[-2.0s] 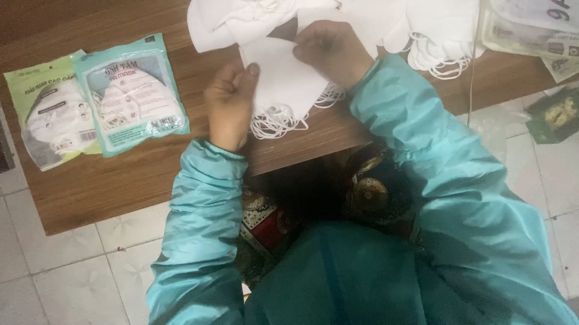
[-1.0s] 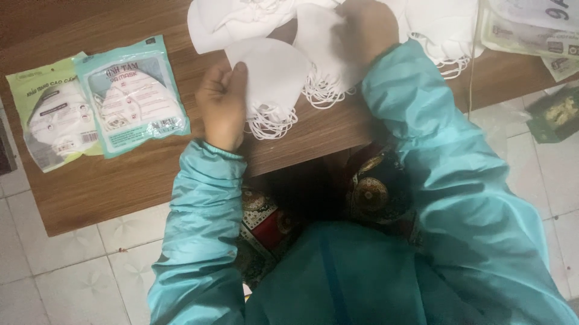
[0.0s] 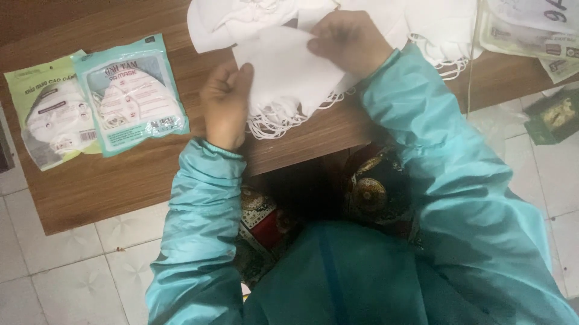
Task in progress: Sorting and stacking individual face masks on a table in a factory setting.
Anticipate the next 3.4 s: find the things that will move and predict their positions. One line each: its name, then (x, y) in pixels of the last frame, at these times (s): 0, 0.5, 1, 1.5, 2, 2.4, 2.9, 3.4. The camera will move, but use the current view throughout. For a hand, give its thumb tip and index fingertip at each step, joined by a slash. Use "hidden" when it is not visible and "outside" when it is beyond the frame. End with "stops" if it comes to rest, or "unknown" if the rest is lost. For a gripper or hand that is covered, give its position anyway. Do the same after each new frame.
stack of white face masks: (268, 88) (273, 88) (267, 76) (268, 77) (267, 76) (263, 77) (271, 85) (274, 79)
white folded face mask: (294, 70) (284, 79) hidden hidden hidden hidden hidden hidden
white folded face mask: hidden hidden (324, 43) (324, 45) (324, 37) (313, 37) (282, 75) hidden
left hand: (247, 71)/(247, 62) (255, 75)/(256, 63) (232, 67)/(231, 56) (235, 69)/(234, 56) (234, 69)/(233, 58) (233, 68)/(232, 59) (247, 71)/(244, 59) (243, 70)/(240, 57)
right hand: (312, 43)/(315, 39) (298, 60)/(298, 53) (337, 45)/(345, 13) (339, 49)/(344, 11) (345, 27)/(343, 16) (334, 27)/(324, 9) (303, 60)/(297, 51) (328, 35)/(336, 24)

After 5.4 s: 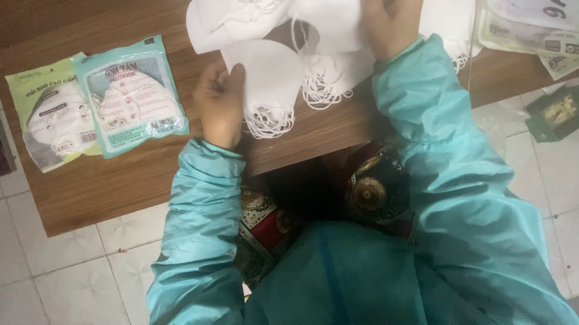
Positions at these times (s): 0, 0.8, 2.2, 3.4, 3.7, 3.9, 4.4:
stack of white face masks: (270, 79) (276, 90) (270, 87) (277, 66) (289, 79) (295, 81) (299, 77)
white folded face mask: (333, 23) (285, 82) hidden hidden hidden hidden hidden
white folded face mask: hidden hidden hidden hidden (342, 50) (345, 46) (343, 29)
left hand: (239, 72)/(235, 61) (256, 77)/(251, 61) (239, 76)/(242, 63) (254, 44)/(239, 40) (274, 56)/(264, 49) (278, 56)/(270, 51) (280, 54)/(275, 48)
right hand: outside (290, 55)/(288, 52) (344, 26)/(357, 6) (331, 28)/(335, 20) (341, 64)/(360, 23) (346, 55)/(362, 14) (355, 29)/(354, 0)

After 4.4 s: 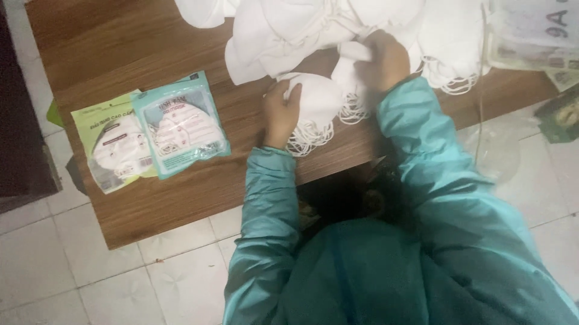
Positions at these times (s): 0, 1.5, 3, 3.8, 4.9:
stack of white face masks: (315, 107) (306, 107) (296, 95) (299, 103) (296, 93)
white folded face mask: (355, 65) (324, 102) hidden hidden hidden
white folded face mask: hidden hidden (349, 70) (331, 93) hidden
left hand: (298, 87)/(293, 82) (291, 87)/(295, 81) (259, 81)/(267, 74) (278, 84)/(279, 77) (260, 82)/(265, 76)
right hand: (365, 65)/(364, 42) (331, 82)/(327, 77) (356, 75)/(363, 44) (347, 83)/(337, 65) (360, 67)/(367, 45)

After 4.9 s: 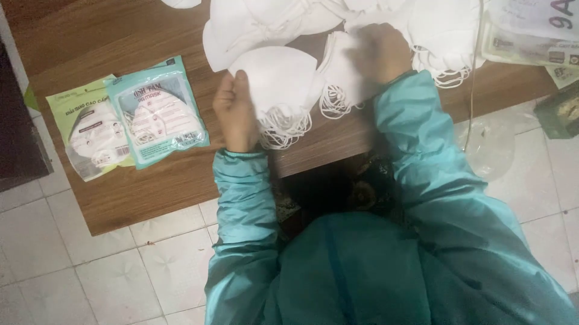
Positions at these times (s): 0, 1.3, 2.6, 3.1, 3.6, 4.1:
stack of white face masks: (280, 87) (284, 89) (285, 91) (284, 91) (288, 100) (291, 100)
white folded face mask: hidden (343, 67) (346, 68) (350, 54) (312, 95) (307, 98)
left hand: (241, 75)/(247, 68) (248, 76)/(255, 70) (251, 77)/(257, 70) (251, 76)/(255, 69) (273, 85)/(275, 76) (285, 92)/(288, 79)
right hand: (352, 55)/(358, 31) (358, 68)/(362, 37) (367, 58)/(366, 50) (376, 29)/(372, 15) (323, 67)/(318, 61) (313, 74)/(307, 68)

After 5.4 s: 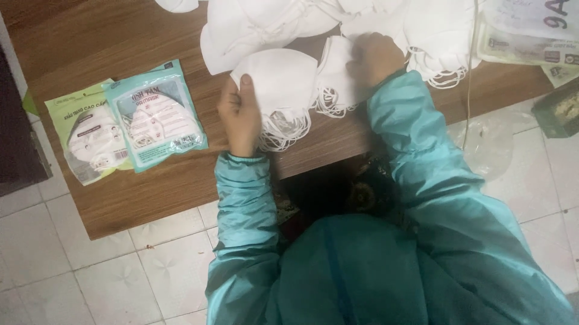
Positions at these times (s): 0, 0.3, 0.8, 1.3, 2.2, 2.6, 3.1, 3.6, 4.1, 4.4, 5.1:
stack of white face masks: (282, 88) (284, 89) (285, 97) (290, 103) (289, 91) (287, 92) (288, 93) (290, 102) (293, 96) (294, 98) (289, 101)
white folded face mask: (340, 69) (350, 45) (318, 89) (306, 99) hidden hidden hidden hidden hidden hidden hidden
white folded face mask: hidden hidden hidden hidden (340, 67) (345, 62) (346, 99) (312, 100) hidden hidden hidden
white folded face mask: hidden hidden hidden hidden hidden hidden hidden hidden (346, 70) (346, 68) (331, 96)
left hand: (245, 79)/(249, 71) (248, 80)/(248, 69) (265, 84)/(267, 73) (282, 90)/(283, 75) (263, 85)/(262, 68) (263, 85)/(260, 70) (268, 81)/(266, 72) (291, 90)/(288, 79) (266, 83)/(263, 77) (266, 84)/(263, 78) (275, 87)/(271, 78)
right hand: (357, 64)/(359, 53) (362, 40)/(366, 29) (321, 76)/(320, 53) (311, 87)/(306, 63) (351, 66)/(357, 40) (358, 57)/(357, 33) (347, 79)/(342, 71) (313, 86)/(313, 78) (355, 66)/(362, 34) (360, 58)/(360, 42) (332, 70)/(329, 63)

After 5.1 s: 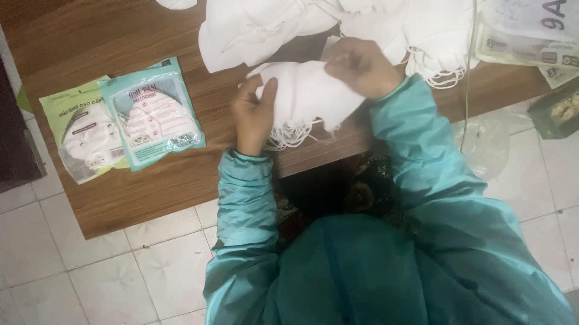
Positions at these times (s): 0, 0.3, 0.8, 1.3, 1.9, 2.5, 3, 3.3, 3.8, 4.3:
white folded face mask: (329, 94) (310, 97) hidden hidden hidden hidden hidden hidden hidden hidden
white folded face mask: hidden hidden hidden (343, 65) (354, 24) (308, 97) (305, 97) hidden hidden hidden
white folded face mask: hidden hidden hidden hidden hidden hidden hidden (339, 66) (339, 62) (326, 85)
left hand: (273, 85)/(270, 76) (281, 86)/(283, 78) (273, 83)/(272, 75) (263, 80)/(264, 73) (264, 79)/(266, 75) (280, 86)/(281, 80) (280, 87)/(281, 81) (253, 79)/(254, 72) (256, 79)/(256, 73) (266, 82)/(265, 75)
right hand: (331, 68)/(328, 61) (316, 73)/(314, 67) (333, 55)/(335, 50) (352, 60)/(352, 35) (388, 11)/outside (315, 71)/(313, 66) (314, 65)/(314, 60) (346, 62)/(353, 31) (355, 37)/(356, 33) (334, 57)/(333, 52)

